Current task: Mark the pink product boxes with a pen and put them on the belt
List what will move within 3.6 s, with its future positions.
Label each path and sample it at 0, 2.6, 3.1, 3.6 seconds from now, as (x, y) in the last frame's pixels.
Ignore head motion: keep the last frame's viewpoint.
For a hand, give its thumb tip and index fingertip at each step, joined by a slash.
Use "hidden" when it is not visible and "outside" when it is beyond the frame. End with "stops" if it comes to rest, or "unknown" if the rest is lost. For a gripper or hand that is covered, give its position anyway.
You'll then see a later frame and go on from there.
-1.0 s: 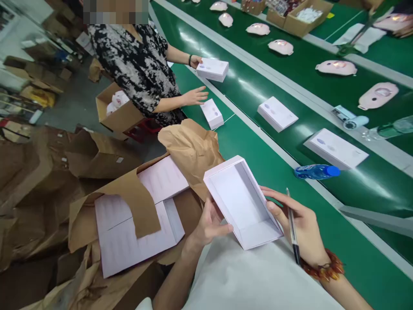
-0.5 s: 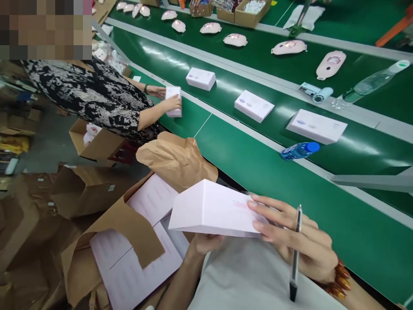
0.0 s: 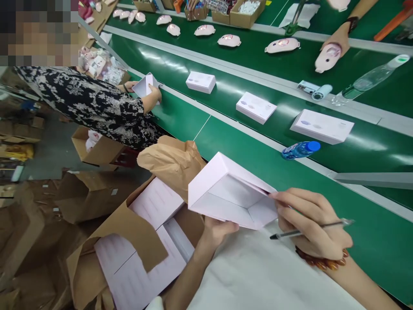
clear pen with black cap: (311, 229) (350, 238) (333, 244) (335, 244)
pink printed box base: (236, 196) (320, 180) (267, 200) (269, 206)
pink box lid: (226, 188) hidden (222, 167) (226, 163)
right hand: (278, 206)/(269, 216) (303, 207)/(335, 204) (281, 220)/(283, 189) (286, 231)/(283, 195)

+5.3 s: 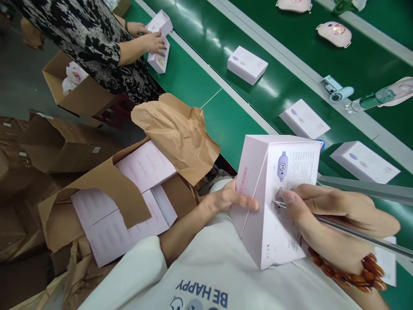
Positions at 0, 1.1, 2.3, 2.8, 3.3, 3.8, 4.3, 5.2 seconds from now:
clear pen with black cap: (342, 228) (333, 213) (233, 110) (234, 195) (311, 204) (318, 214) (294, 201) (292, 194)
pink printed box base: (287, 198) (264, 178) (200, 89) (200, 89) (200, 89) (200, 89) (200, 89) hidden
pink box lid: (250, 185) (234, 175) (198, 99) (198, 99) (198, 99) (198, 99) (198, 99) hidden
pink printed box base: hidden hidden hidden (197, 185) (252, 188) (270, 189) (275, 173) (286, 175)
pink box lid: hidden hidden (159, 211) (195, 184) (248, 185) (265, 186) (262, 165) (267, 169)
left hand: (258, 207)/(275, 186) (238, 177)/(249, 165) (167, 220)/(152, 209) (192, 204)/(176, 179) (237, 212)/(225, 170) (259, 214)/(243, 168) (266, 200)/(252, 159) (267, 211)/(265, 154)
right hand: (278, 197)/(302, 223) (310, 188)/(291, 169) (211, 100)/(205, 106) (208, 182)/(205, 170) (270, 178)/(263, 171) (296, 189)/(294, 175) (262, 187)/(292, 162) (265, 187)/(279, 168)

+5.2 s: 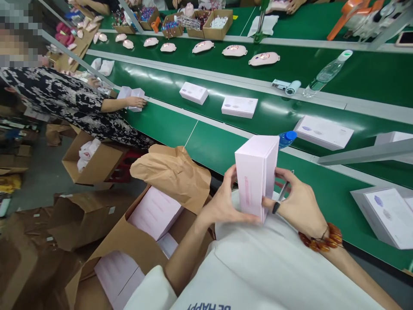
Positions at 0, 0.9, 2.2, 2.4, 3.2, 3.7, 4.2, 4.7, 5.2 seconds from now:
clear pen with black cap: (283, 192) (329, 214) (295, 229) (284, 223) (348, 239) (347, 238) (347, 240) (347, 241) (317, 216)
pink printed box base: (268, 177) (250, 204) (251, 187) (250, 181) (255, 208) (255, 207) (255, 208) (255, 208) (246, 187)
pink box lid: (250, 177) (216, 153) (221, 170) (227, 184) (222, 198) (221, 197) (221, 197) (221, 197) (224, 199)
left hand: (262, 217)/(242, 165) (211, 178)/(228, 168) (220, 177)/(238, 167) (223, 178)/(246, 169) (227, 227)/(229, 215) (226, 227)/(233, 216) (227, 227)/(235, 215) (225, 230)/(235, 215) (225, 198)/(233, 185)
right hand: (256, 194)/(264, 171) (276, 192)/(263, 173) (257, 233)/(250, 190) (252, 232)/(246, 196) (286, 211)/(306, 233) (282, 209)/(300, 236) (282, 209)/(302, 236) (282, 211)/(300, 238) (277, 198)/(264, 186)

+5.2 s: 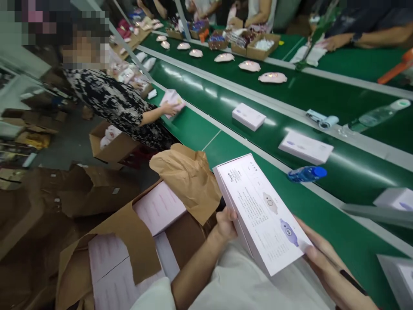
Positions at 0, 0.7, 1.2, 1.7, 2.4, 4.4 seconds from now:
clear pen with black cap: (339, 270) hidden hidden (224, 236) (292, 236) (382, 263)
pink printed box base: (263, 213) (225, 154) (201, 137) stops
pink box lid: (236, 217) (230, 163) (203, 145) stops
pink printed box base: hidden hidden hidden (192, 249) (246, 222) (278, 246)
pink box lid: hidden hidden (162, 261) (191, 251) (242, 219) (228, 169)
left hand: (238, 217)/(247, 205) (189, 236)/(190, 233) (168, 274)/(151, 261) (192, 264)/(167, 254) (239, 247)/(225, 206) (212, 186)/(224, 185)
right hand: (295, 234)/(279, 215) (234, 156)/(235, 157) unknown

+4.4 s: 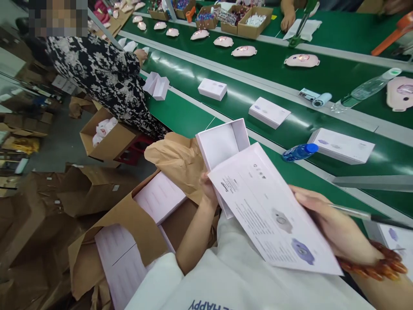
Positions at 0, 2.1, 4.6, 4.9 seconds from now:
clear pen with black cap: (365, 216) (352, 254) hidden hidden
pink printed box base: (272, 215) (260, 214) hidden (148, 74)
pink box lid: (223, 151) (226, 206) hidden (202, 140)
pink box lid: hidden hidden (144, 273) (154, 264)
left hand: (208, 168)/(220, 167) (227, 225)/(239, 211) (177, 253)/(165, 249) (169, 263)/(147, 264)
right hand: (290, 194)/(269, 192) (291, 221)/(310, 246) unknown

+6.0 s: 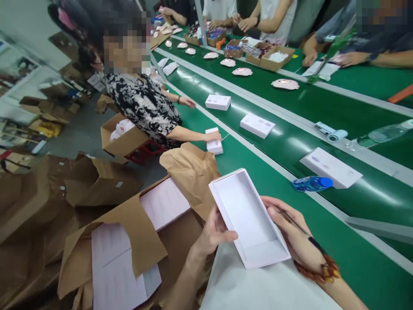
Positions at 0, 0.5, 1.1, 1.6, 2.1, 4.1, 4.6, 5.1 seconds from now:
clear pen with black cap: (303, 233) (298, 240) (290, 231) (287, 237) (285, 231) (339, 279) (392, 292) (383, 305)
pink printed box base: (250, 218) (253, 215) (256, 213) (264, 205) (275, 207) (272, 227) (256, 215) hidden
pink box lid: (247, 215) (255, 211) (257, 210) (257, 199) (262, 198) hidden (232, 194) hidden
left hand: (239, 236)/(232, 203) (240, 231)/(236, 196) (247, 234)/(239, 197) (262, 240)/(245, 196) (267, 240)/(254, 201) unknown
right hand: (263, 206)/(257, 203) (270, 208)/(262, 202) (283, 210)/(273, 203) (256, 220)/(280, 194) (264, 225)/(281, 200) (287, 255)/(286, 213) (359, 278)/(305, 238) (323, 267)/(334, 285)

